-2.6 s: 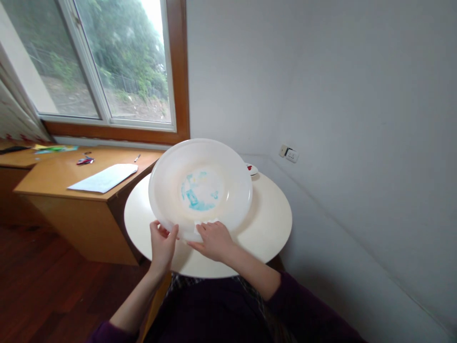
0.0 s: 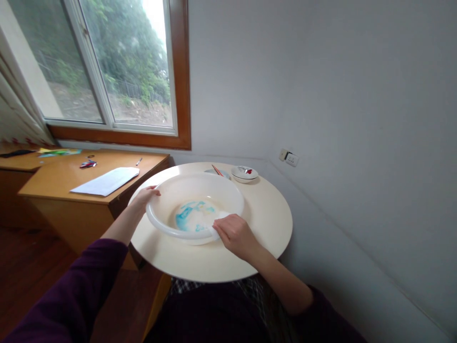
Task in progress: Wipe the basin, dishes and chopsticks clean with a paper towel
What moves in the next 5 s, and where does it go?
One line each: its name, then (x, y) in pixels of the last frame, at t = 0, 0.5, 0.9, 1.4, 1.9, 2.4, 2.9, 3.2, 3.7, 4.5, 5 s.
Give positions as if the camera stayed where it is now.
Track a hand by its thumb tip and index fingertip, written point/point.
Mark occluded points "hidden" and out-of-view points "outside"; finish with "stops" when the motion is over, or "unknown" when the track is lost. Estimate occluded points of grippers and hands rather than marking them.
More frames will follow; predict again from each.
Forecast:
white paper towel: (215, 229) hidden hidden hidden hidden (234, 217) (235, 213) (231, 220) (232, 220) (235, 221) (229, 226)
left hand: (160, 194)/(161, 189) (152, 187)/(154, 182) (199, 229)/(201, 236) (201, 224)/(197, 233) (187, 217)/(184, 227) (173, 211)/(165, 225) (166, 206)/(164, 219) (180, 225)/(189, 224) (204, 233)/(203, 241) (170, 209)/(167, 227) (203, 236)/(197, 245)
right hand: (216, 226)/(214, 230) (216, 220)/(216, 229) (208, 220)/(210, 229) (203, 225)/(205, 234) (211, 223)/(212, 231) (240, 210)/(235, 216) (242, 208)/(238, 214) (237, 213)/(234, 221) (210, 232)/(208, 240) (242, 214)/(238, 221) (213, 232)/(212, 238)

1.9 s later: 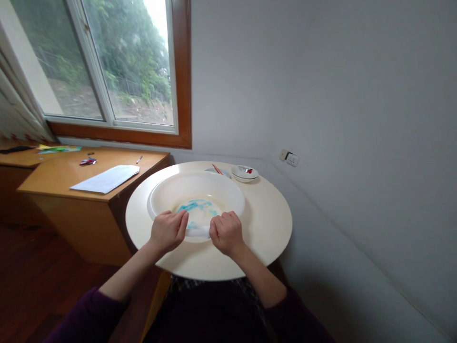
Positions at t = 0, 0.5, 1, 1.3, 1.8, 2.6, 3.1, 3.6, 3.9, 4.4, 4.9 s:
white paper towel: hidden (234, 217) (235, 212) (231, 219) (232, 219) (235, 220) (230, 225) (223, 232) (235, 222) (213, 235) (239, 221)
left hand: (188, 215)/(184, 226) (173, 210)/(165, 223) (166, 204)/(164, 218) (180, 224)/(189, 223) (204, 232)/(203, 240) (170, 208)/(167, 226) (203, 234)/(198, 244) (179, 222)/(172, 236) (175, 216)/(166, 228) (199, 244)/(183, 236) (179, 228)/(168, 235)
right hand: (211, 222)/(212, 230) (240, 209)/(235, 216) (243, 207)/(238, 213) (238, 213)/(234, 220) (210, 231)/(209, 239) (242, 213)/(238, 220) (213, 230)/(212, 237) (230, 227)/(228, 231) (241, 217)/(235, 221) (221, 237)/(217, 232) (245, 219)/(239, 219)

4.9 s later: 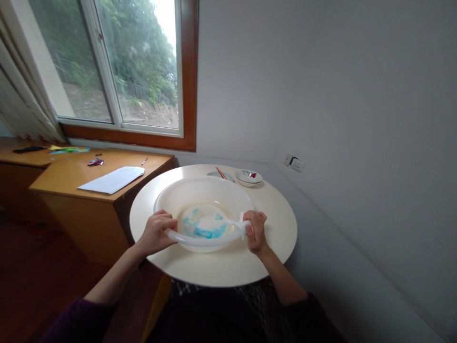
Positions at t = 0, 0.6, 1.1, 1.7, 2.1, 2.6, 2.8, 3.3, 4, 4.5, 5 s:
white plastic basin: (204, 214) (201, 216) (202, 215) (187, 195) (187, 192) (188, 192) (190, 190) (189, 192) (184, 196) (182, 195) (175, 194)
white paper towel: (242, 226) (242, 202) (248, 199) (256, 195) (249, 183) (202, 184) (192, 195) (185, 197) (191, 177) (200, 166) (200, 157)
left hand: (182, 230)/(171, 237) (180, 235)/(167, 240) (175, 233)/(170, 237) (152, 213)/(151, 226) (151, 210)/(155, 223) (157, 214)/(160, 224) (158, 216)/(161, 225) (154, 219)/(161, 222) (145, 223)/(152, 225) (144, 223)/(152, 222) (134, 219)/(140, 214)
right hand: (248, 224)/(243, 223) (249, 200)/(244, 200) (252, 203)/(251, 202) (263, 193)/(265, 188) (257, 180)/(258, 173) (197, 200)/(190, 178) (182, 216)/(174, 192) (173, 223)/(165, 201) (183, 195)/(177, 174) (193, 184)/(184, 164) (193, 170)/(182, 154)

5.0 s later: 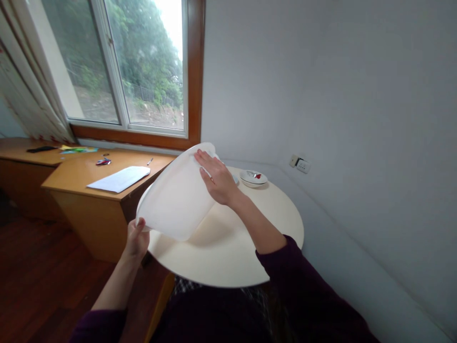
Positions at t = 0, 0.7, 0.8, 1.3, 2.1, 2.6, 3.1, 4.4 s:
white plastic basin: (181, 193) (177, 188) (175, 188) (173, 183) (170, 175) (166, 171) (172, 165) (180, 162)
white paper towel: (208, 157) (212, 151) hidden hidden hidden hidden (194, 206) (170, 200)
left hand: (142, 218)/(148, 213) (132, 211)/(142, 205) (131, 211)/(140, 204) (126, 203)/(136, 197) (131, 201)/(146, 195) (133, 196)/(147, 193) (141, 189)/(152, 185) (150, 189)/(164, 193)
right hand: (200, 170)/(190, 154) (208, 152)/(201, 149) (209, 152)/(202, 150) (211, 154)/(207, 157) (213, 174)/(205, 174) (203, 196)/(203, 191) (195, 208)/(195, 197) (176, 201)/(165, 200)

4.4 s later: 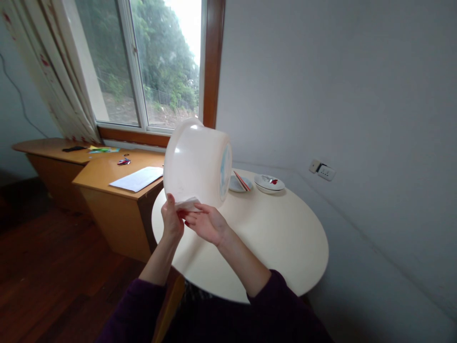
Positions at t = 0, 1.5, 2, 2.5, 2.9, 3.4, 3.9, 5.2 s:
white plastic basin: (198, 167) (205, 177) (206, 177) (207, 177) (208, 177) (207, 177) (203, 178) (195, 180)
white paper towel: (187, 205) (191, 200) (191, 194) (192, 194) (195, 192) (197, 188) (206, 173) hidden
left hand: (169, 193)/(181, 196) (187, 192)/(185, 199) unknown
right hand: (192, 206)/(182, 204) (194, 218)/(187, 219) (185, 219)/(170, 197) (181, 214)/(170, 193) (183, 209)/(172, 191) (192, 196)/(185, 176) (205, 174)/(202, 157) unknown

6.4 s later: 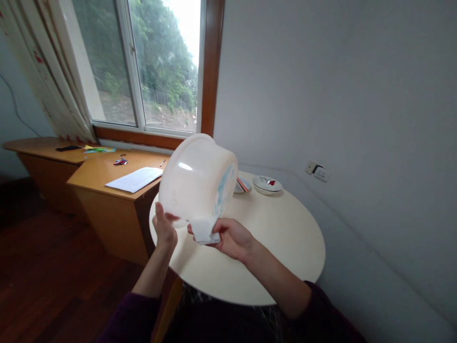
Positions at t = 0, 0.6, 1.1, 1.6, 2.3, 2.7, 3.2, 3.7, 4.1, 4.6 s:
white plastic basin: (198, 181) (200, 185) (204, 191) (208, 194) (204, 197) (204, 198) (205, 196) (210, 197) stops
white paper towel: (205, 232) (239, 174) (260, 161) (225, 175) (206, 220) (231, 210) (232, 183) (216, 172) (245, 187) (221, 201)
left hand: (155, 203)/(169, 211) (154, 201)/(166, 201) (153, 201)/(163, 197) (155, 204)/(167, 199) (156, 209)/(170, 203) (156, 210)/(169, 205) (157, 210)/(169, 202) (160, 210)/(175, 203) stops
right hand: (213, 232)/(194, 221) (244, 182)/(228, 168) (258, 172)/(250, 167) (233, 185)/(224, 164) (223, 229)/(202, 217) (241, 218)/(226, 205) (240, 188)/(230, 172) (225, 170)/(213, 166) (251, 191)/(242, 185) (229, 200)/(218, 192)

